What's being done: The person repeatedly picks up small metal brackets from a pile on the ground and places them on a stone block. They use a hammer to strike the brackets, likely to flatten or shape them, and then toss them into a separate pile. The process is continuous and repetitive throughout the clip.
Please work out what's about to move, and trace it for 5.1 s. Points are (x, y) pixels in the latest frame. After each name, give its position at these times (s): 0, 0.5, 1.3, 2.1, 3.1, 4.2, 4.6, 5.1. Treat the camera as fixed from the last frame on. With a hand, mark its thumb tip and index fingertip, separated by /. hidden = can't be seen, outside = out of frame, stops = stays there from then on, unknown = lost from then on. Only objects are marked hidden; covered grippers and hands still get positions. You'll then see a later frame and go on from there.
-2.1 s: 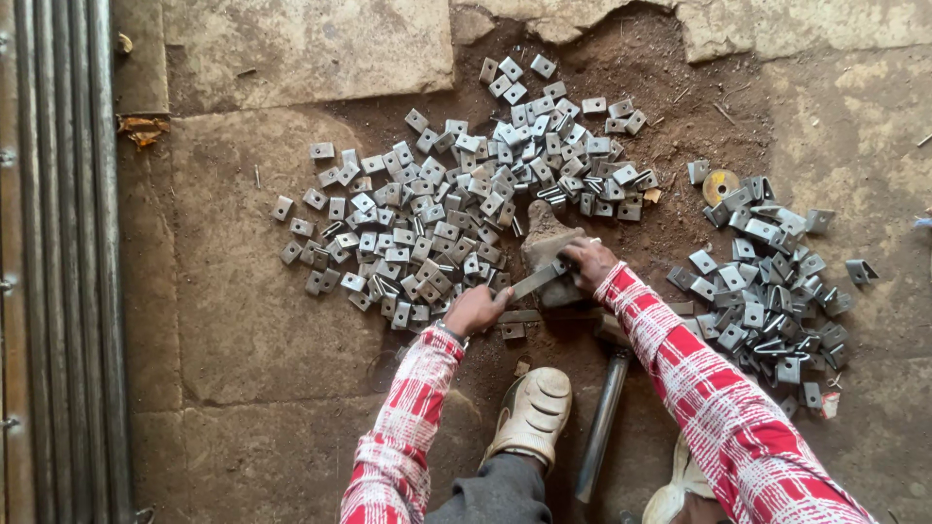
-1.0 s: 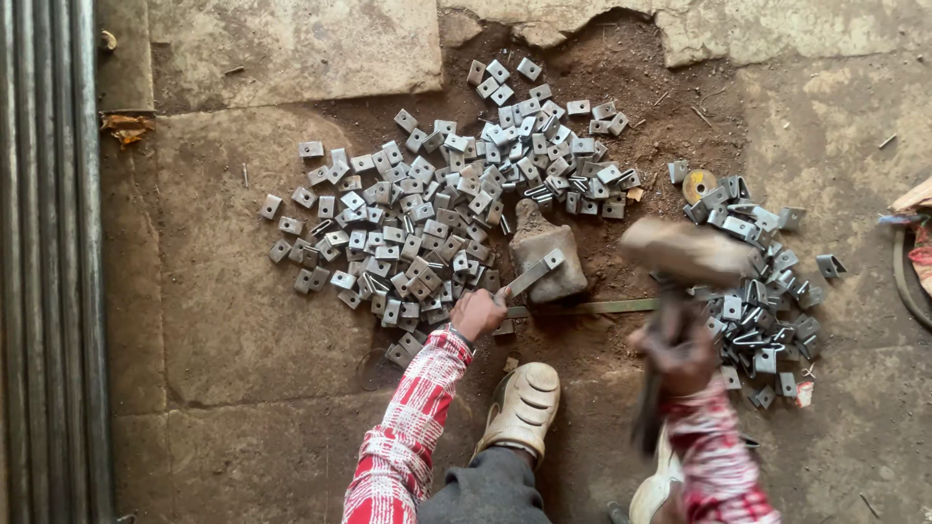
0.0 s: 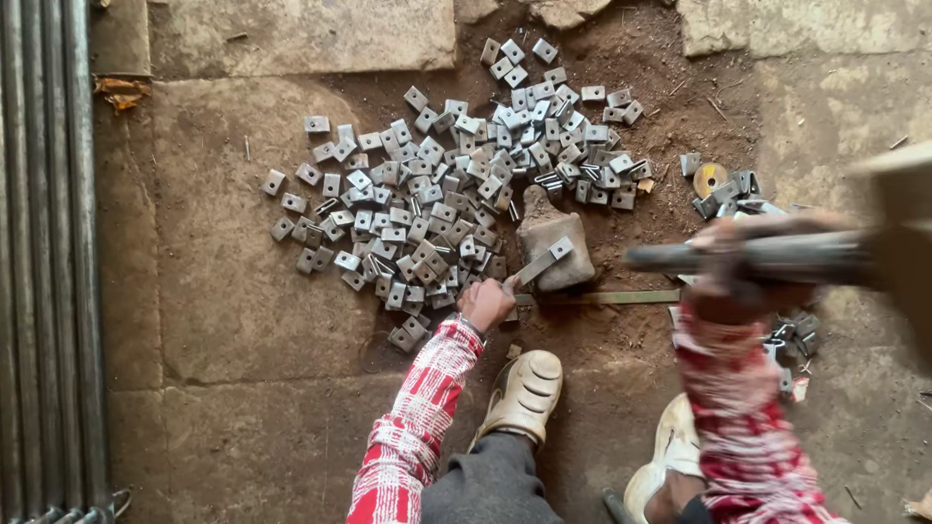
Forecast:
sledge hammer with steel handle: (830, 255) (723, 223) (675, 253) (692, 274) (676, 263) (678, 253) (618, 327) (596, 360)
flat metal bar: (533, 269) (534, 266) (533, 263) (532, 266) (530, 266) (535, 260) (528, 266) (498, 156)
small folded metal bracket: (561, 249) (561, 246) (559, 244) (560, 247) (559, 247) (565, 246) (561, 250) (503, 107)
left hand: (512, 279)/(496, 291) (514, 274)/(498, 289) (512, 273)/(496, 288) (509, 287)/(497, 285) (505, 287)/(494, 287) (508, 284)/(498, 283) (510, 288)/(496, 286) (494, 191)/(508, 206)
right hand: (673, 234)/(714, 217) (661, 253)/(690, 231) (616, 274)/(649, 247) (655, 302)/(680, 285) (611, 277)/(646, 251) (621, 273)/(652, 256) (589, 344)/(616, 325) (595, 357)/(611, 355)

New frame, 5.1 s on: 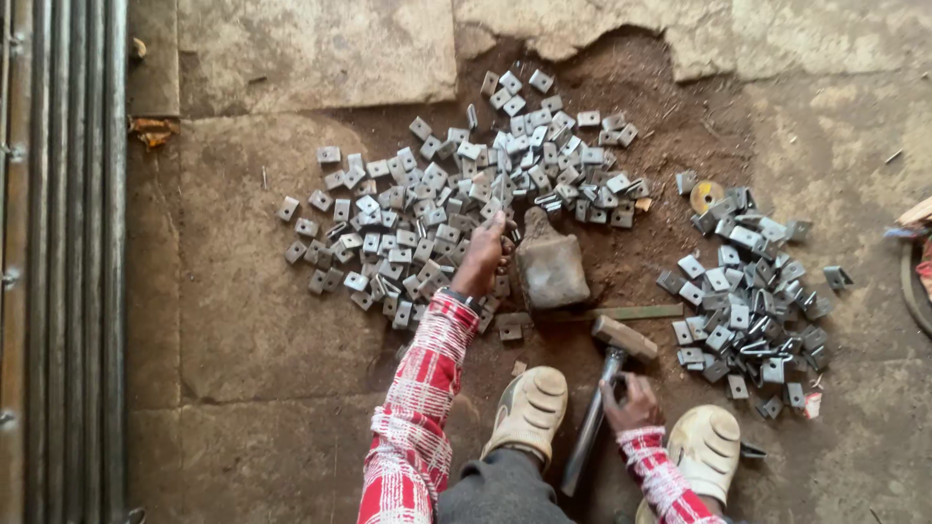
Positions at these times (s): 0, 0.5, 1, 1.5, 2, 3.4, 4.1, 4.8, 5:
sledge hammer with steel handle: (606, 386) (594, 389) (633, 438) stops
flat metal bar: (501, 186) (452, 313) hidden hidden hidden hidden (424, 356) (518, 344) (520, 343)
left hand: (498, 218)/(512, 233) (457, 352)/(459, 355) (435, 378)/(430, 384) (442, 389)/(433, 388) (451, 401)/(440, 392) (438, 411)/(432, 397) (425, 407)/(414, 389) (505, 386)/(496, 369) (502, 383)/(493, 369)
right hand: (605, 383)/(622, 381) (617, 351)/(629, 350) (595, 344)/(608, 340) (591, 340)/(598, 335) (614, 358)/(617, 353) (634, 377)/(640, 374) (693, 347)/(695, 345) (708, 300)/(741, 281) (735, 288)/(755, 275)

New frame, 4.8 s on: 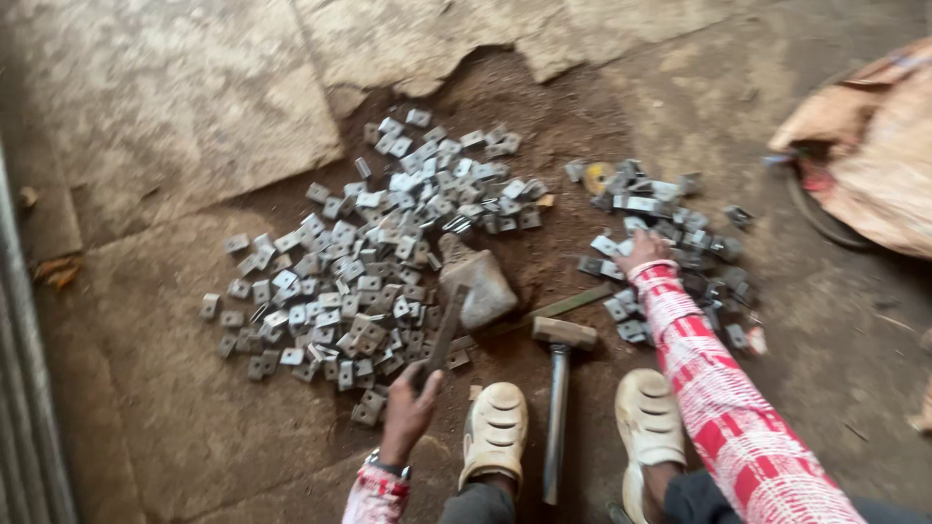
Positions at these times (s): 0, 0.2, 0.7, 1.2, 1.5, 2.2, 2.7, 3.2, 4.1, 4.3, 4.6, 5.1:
sledge hammer with steel handle: (559, 390) (559, 390) (559, 390) (559, 390) (559, 390) (549, 374) (542, 358) (590, 235) (508, 306) (494, 234) (486, 294) (504, 266)
flat metal bar: (443, 335) (447, 334) (452, 330) (469, 320) (469, 313) (475, 307) (476, 309) (481, 310) (488, 316) (485, 310) stops
small folded metal bracket: hidden (634, 226) (513, 281) (496, 285) (497, 290) (490, 283) (490, 285) (495, 284) (502, 290) (499, 284) stops
left hand: (438, 373)/(432, 363) (437, 373)/(431, 364) (441, 359)/(439, 359) (448, 343)/(441, 343) (447, 327)/(450, 342) (457, 322)/(456, 350) (461, 327)/(459, 346) (465, 325)/(462, 343) (471, 324)/(468, 344) stops
right hand: (615, 258)/(637, 234) (629, 241)/(644, 226) (516, 289)/(520, 271) (505, 290)/(496, 275) (514, 295)/(491, 276) (557, 372)/(590, 355) (549, 346)/(559, 342) (533, 298)/(550, 269) (529, 315)/(552, 270) (549, 270)/(568, 239) (530, 304)/(545, 273) (529, 294)/(554, 260)

